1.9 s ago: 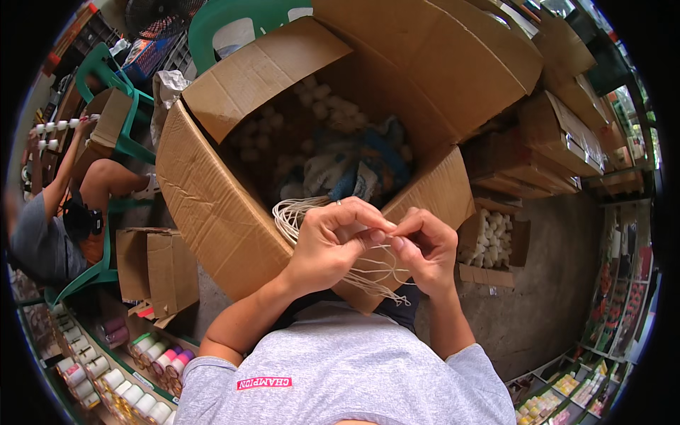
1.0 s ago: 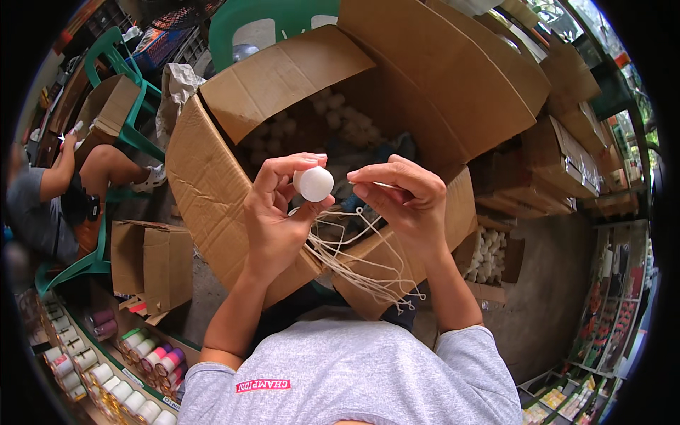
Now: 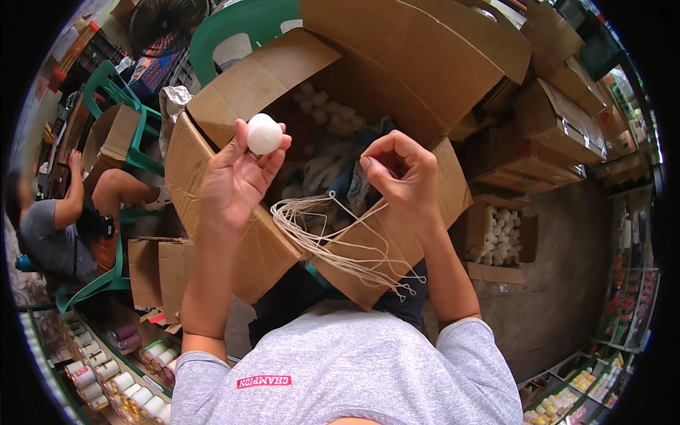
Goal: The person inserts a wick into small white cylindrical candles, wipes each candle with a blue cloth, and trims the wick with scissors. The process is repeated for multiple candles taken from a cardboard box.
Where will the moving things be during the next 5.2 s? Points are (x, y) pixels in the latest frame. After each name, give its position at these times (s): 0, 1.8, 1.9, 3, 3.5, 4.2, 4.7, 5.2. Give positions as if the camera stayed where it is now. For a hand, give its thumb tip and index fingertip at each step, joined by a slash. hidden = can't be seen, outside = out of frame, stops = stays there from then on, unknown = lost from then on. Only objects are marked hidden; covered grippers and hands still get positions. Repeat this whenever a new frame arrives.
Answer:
small white candle: (263, 135) (300, 119) (302, 121) hidden hidden (368, 127) (353, 140) (339, 153)
blue patterned cloth: (342, 170) (353, 151) (355, 147) (342, 149) (342, 183) (369, 137) (372, 172) (364, 165)
long white wick string: (374, 207) (381, 175) (381, 175) hidden hidden hidden hidden hidden
left hand: (232, 120)/(264, 122) (282, 105)/(299, 114) (282, 107)/(299, 116) (309, 119)/(323, 127) (330, 148)/(331, 170) (374, 183)/(371, 166) (362, 186)/(379, 164) (345, 159)/(343, 132)
right hand: (366, 164)/(369, 161) (360, 143)/(361, 133) (361, 136)/(363, 127) (328, 139)/(339, 137) (333, 173)/(329, 162) (381, 118)/(372, 114) (380, 132)/(372, 134) (353, 136)/(372, 132)

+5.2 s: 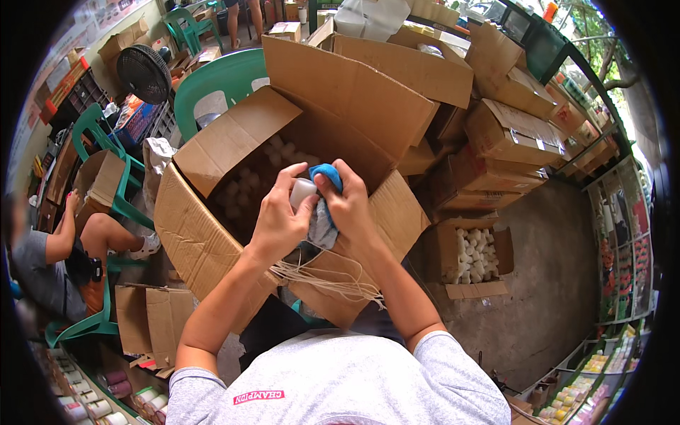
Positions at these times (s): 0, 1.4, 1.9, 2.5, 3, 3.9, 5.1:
small white candle: (303, 193) (288, 190) (288, 192) (279, 193) (302, 207) (304, 232) (289, 227)
blue patterned cloth: (324, 202) (311, 231) stops
long white wick string: hidden (310, 207) (307, 209) (306, 206) (300, 240) (315, 209) (310, 212)
left hand: (308, 198)/(305, 176) (262, 174)/(292, 173) (260, 179)/(292, 175) (263, 187)/(278, 173) (299, 213)/(297, 184) (308, 206)/(313, 203) (309, 214)/(302, 211)
right hand: (313, 179)/(328, 174) (317, 215)/(321, 212) (316, 212)/(319, 213) (312, 213)/(319, 205) (317, 218)/(319, 201) (322, 222)/(323, 219) (312, 215)/(314, 212)

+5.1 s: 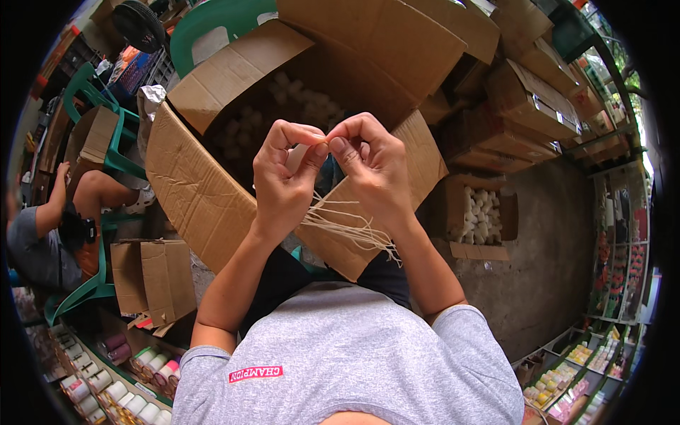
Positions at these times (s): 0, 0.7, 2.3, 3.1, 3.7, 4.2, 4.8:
small white candle: (299, 159) (307, 161) (321, 167) (248, 78) (281, 106) (294, 113) (311, 135)
scissors with dark blue handles: hidden hidden hidden hidden hidden (347, 85) (423, 109)
long white wick string: (325, 142) (321, 143) (313, 130) (288, 110) (301, 153) (302, 157) (329, 176)
left hand: (324, 145)/(316, 140) (317, 139)/(309, 133) (315, 128)/(321, 131) (238, 67)/(245, 59) (264, 94)/(292, 94) (291, 114)/(314, 101) (322, 146)/(324, 130)
right hand: (327, 146)/(330, 142) (327, 143)/(328, 147) (325, 139)/(331, 143) (317, 131)/(311, 131) (344, 143)/(340, 141) (364, 96)/(352, 69) (398, 121)/(436, 61)

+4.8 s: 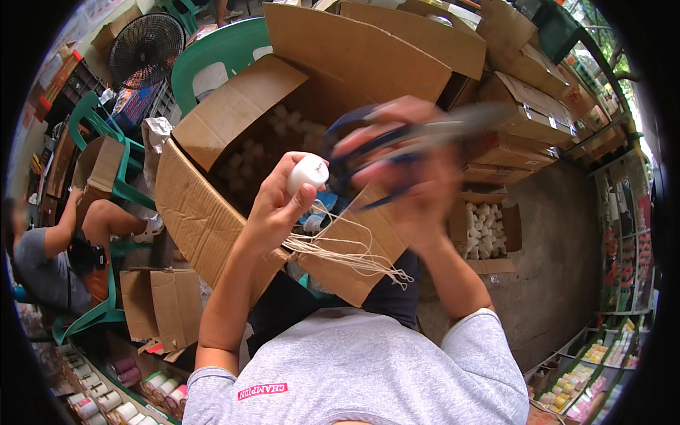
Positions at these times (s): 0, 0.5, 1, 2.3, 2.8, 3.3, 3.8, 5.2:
small white candle: (308, 174) (305, 190) (305, 196) (330, 188) hidden hidden hidden hidden
blue patterned cloth: (322, 207) (322, 207) (322, 207) (322, 207) (322, 207) (322, 207) (322, 207) (329, 181)
scissors with dark blue handles: (409, 141) (391, 167) (383, 179) hidden (347, 184) hidden hidden hidden
long white wick string: (327, 211) (324, 232) (321, 235) hidden hidden hidden hidden hidden
left hand: (318, 185)/(320, 168) (315, 197)/(313, 175) (311, 205)/(313, 180) (308, 172)/(328, 181) (252, 152)/(257, 155) (255, 149)/(260, 170) (263, 160)/(259, 150) (267, 174)/(301, 169)
right hand: (381, 161)/(414, 98) (347, 198)/(373, 135) (332, 204)/(361, 145) (326, 198)/(325, 167) (488, 222)/(498, 208) (300, 144)/(297, 140) (285, 150)/(281, 138) (336, 138)/(329, 142)

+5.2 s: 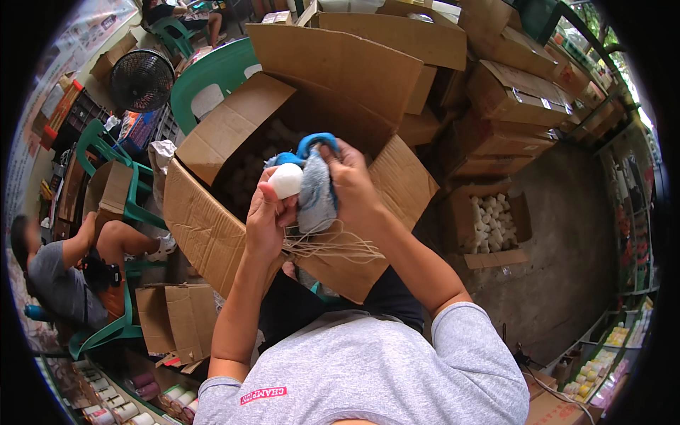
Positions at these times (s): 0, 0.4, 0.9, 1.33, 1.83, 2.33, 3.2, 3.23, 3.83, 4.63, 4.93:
small white candle: (285, 181) (281, 183) (288, 176) (268, 158) (285, 160) (304, 163) (301, 175) (301, 175) (281, 168) (228, 165) (242, 152)
blue patterned cloth: (313, 181) (327, 175) (316, 176) (335, 160) (333, 154) (329, 172) (323, 174) (322, 174) (317, 173) (340, 155) (340, 155)
long white wick string: hidden hidden hidden hidden hidden hidden hidden hidden hidden (280, 209) (288, 198)
left hand: (259, 180)/(291, 174) (249, 182)/(288, 177) (274, 176)/(281, 168) (261, 160)/(266, 163) (316, 189)/(306, 181) (318, 179)/(302, 145) (298, 185)/(297, 161) (300, 185)/(296, 162) (286, 167)/(282, 160) (212, 157)/(237, 158) (222, 150)/(247, 148)
right hand: (322, 142)/(316, 147) (338, 143)/(329, 144) (312, 145)/(308, 147) (314, 138)/(308, 143) (307, 142)/(312, 148) (311, 146)/(302, 154) (294, 171)/(299, 165) (295, 168)/(301, 162) (304, 168)/(294, 164) (291, 220)/(286, 201) (300, 197)/(299, 196)

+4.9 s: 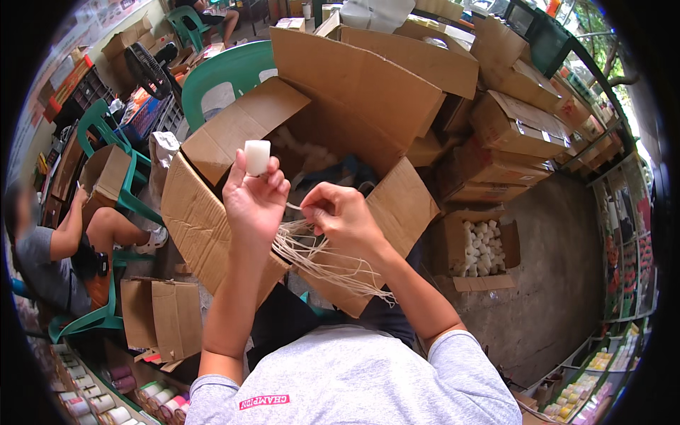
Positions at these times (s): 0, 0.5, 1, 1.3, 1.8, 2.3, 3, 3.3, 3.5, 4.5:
small white candle: (256, 157) (281, 194) (280, 193) (281, 194) (284, 192) (277, 186) (282, 188) (286, 189) (285, 187) (290, 183)
long white wick string: (296, 208) (308, 191) (299, 198) (300, 198) (300, 196) (301, 195) (305, 190) (307, 191) (308, 192) (313, 195)
left hand: (237, 153)/(262, 154) (263, 171)/(287, 175) (251, 173)/(282, 179) (251, 174)/(283, 179) (257, 176)/(286, 176) (264, 180)/(273, 169) (270, 186)/(279, 174) (275, 187)/(283, 175) (285, 191)/(279, 172) (291, 193)/(276, 162)
right hand: (309, 209)/(307, 208) (316, 190)/(320, 186) (306, 202)/(311, 196) (306, 203)/(313, 197) (306, 199)/(311, 190) (312, 197)/(316, 192) (310, 191)/(316, 187) (312, 188)/(315, 191) (309, 187)/(314, 191) (317, 200)/(321, 196)

